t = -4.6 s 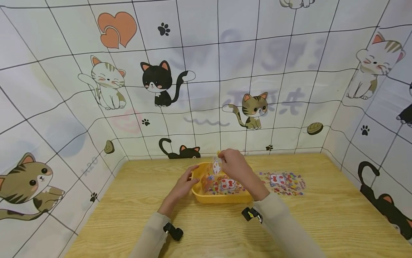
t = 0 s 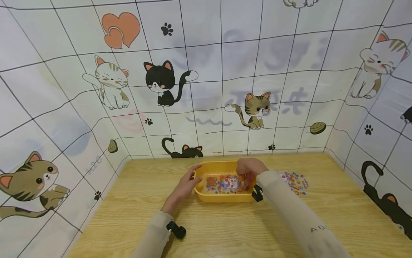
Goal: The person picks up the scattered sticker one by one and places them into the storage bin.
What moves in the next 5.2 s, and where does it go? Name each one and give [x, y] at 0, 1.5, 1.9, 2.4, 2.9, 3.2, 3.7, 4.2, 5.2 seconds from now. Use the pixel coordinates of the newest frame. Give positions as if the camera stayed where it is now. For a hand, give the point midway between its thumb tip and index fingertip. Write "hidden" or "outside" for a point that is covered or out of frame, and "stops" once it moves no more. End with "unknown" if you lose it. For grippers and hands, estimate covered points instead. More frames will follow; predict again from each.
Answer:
right hand: [244, 176] [246, 168] [257, 163] [280, 166] [297, 175] [302, 180] [306, 189] [309, 188] [313, 189]

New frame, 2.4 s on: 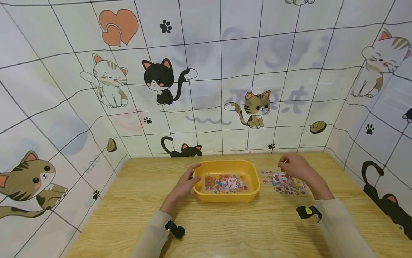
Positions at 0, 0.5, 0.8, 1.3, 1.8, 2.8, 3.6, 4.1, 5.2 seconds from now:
clear sticker sheet with red and white cartoon: [283, 180] [283, 180] [283, 180] [287, 180] [289, 181] [292, 181] [292, 182] [292, 179] [297, 169]
right hand: [280, 166] [297, 175] [302, 180] [306, 188] [309, 188] [313, 189] [312, 183] [314, 179] [316, 161]

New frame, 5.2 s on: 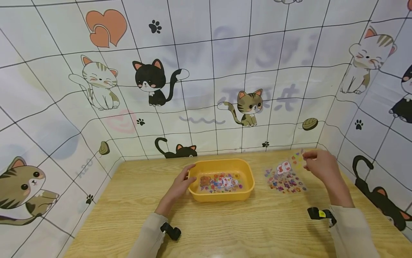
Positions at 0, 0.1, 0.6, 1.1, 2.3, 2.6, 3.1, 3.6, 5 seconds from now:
clear sticker sheet with red and white cartoon: [285, 166] [285, 165] [285, 159] [282, 156] [266, 151] [262, 152] [246, 154] [229, 160] [212, 175]
right hand: [308, 158] [308, 157] [308, 152] [308, 149] [290, 144] [283, 145] [267, 145] [245, 150] [226, 166]

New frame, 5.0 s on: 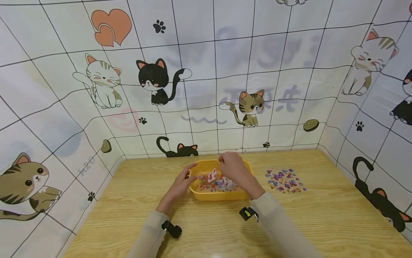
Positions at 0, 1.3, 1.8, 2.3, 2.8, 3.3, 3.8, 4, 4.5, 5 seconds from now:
clear sticker sheet with red and white cartoon: [213, 174] [220, 180] stops
right hand: [227, 165] [236, 167] [239, 170] [240, 175] stops

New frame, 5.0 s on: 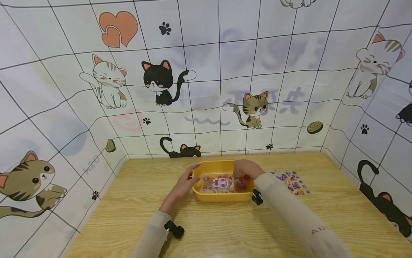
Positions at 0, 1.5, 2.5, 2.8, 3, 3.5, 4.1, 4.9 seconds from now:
right hand: [240, 177] [281, 171] [305, 179] [309, 182] [310, 184] [308, 189] stops

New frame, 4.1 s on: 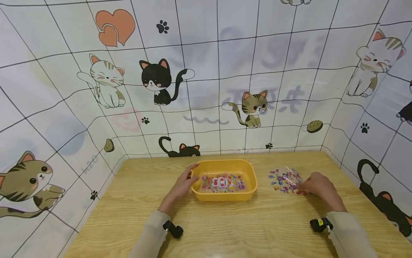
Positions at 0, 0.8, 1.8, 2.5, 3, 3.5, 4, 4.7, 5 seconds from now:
clear sticker sheet with small colorful shapes: [287, 180] [289, 181] [289, 177] [291, 173] [292, 170] [293, 164] [292, 162] [283, 156] [273, 154]
right hand: [306, 190] [307, 189] [310, 176] [311, 168] [311, 164] [310, 160] [309, 158] [297, 153] [287, 151]

